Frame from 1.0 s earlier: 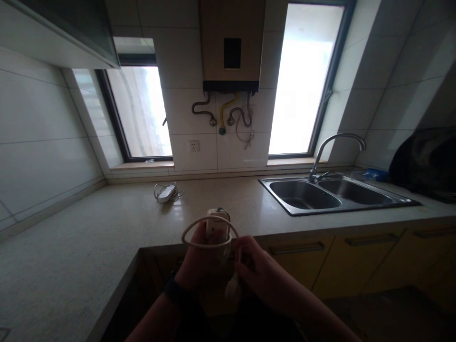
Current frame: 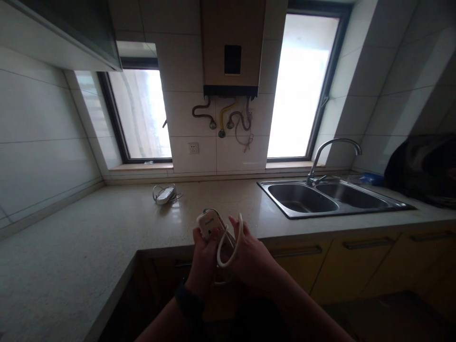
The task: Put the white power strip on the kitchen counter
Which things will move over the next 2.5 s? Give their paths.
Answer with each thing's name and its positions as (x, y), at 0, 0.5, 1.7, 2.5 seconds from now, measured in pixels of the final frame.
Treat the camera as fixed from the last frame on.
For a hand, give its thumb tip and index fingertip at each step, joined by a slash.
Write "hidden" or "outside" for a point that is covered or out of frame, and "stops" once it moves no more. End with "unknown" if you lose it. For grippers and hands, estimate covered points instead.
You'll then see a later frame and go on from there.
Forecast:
white power strip with cord: (215, 239) (224, 253) (226, 314) (214, 278)
left hand: (217, 229)/(212, 227) (235, 251)/(228, 229) (215, 297)/(234, 296) (220, 277)/(216, 257)
right hand: (223, 258)/(229, 219) (224, 268)/(228, 238) outside/(232, 303) (228, 293)/(225, 256)

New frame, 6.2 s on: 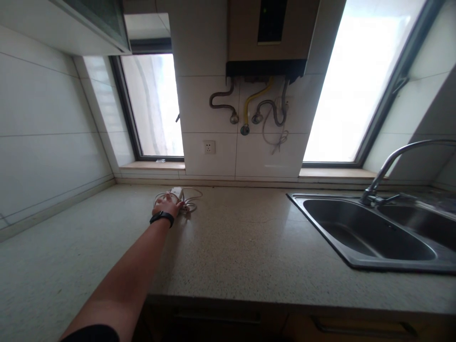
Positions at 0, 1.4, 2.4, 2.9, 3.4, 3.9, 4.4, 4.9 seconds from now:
white power strip with cord: (172, 199) (179, 211) stops
left hand: (184, 200)/(165, 193) (229, 246)/(232, 232) (237, 228)/(242, 224) (237, 229)/(236, 232) (233, 222)/(227, 219) (234, 222)/(233, 228) (234, 226)/(234, 225) (232, 220)/(232, 223)

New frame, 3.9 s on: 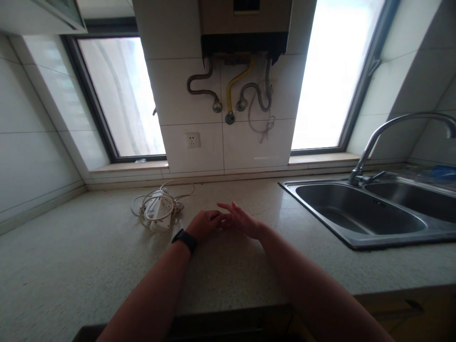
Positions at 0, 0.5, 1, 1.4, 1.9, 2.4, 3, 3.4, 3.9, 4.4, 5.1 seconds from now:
left hand: (224, 216)/(224, 223) (225, 220)/(225, 220) (222, 214)/(223, 218) (223, 217)/(219, 227) (223, 215)/(222, 224) (218, 213)/(223, 213) (218, 215)/(222, 216) stops
right hand: (232, 203)/(217, 205) (230, 206)/(216, 208) (225, 211)/(215, 210) (221, 216)/(215, 227) (222, 213)/(217, 224) (224, 215)/(220, 216) (226, 217)/(224, 224) (227, 219)/(225, 224) stops

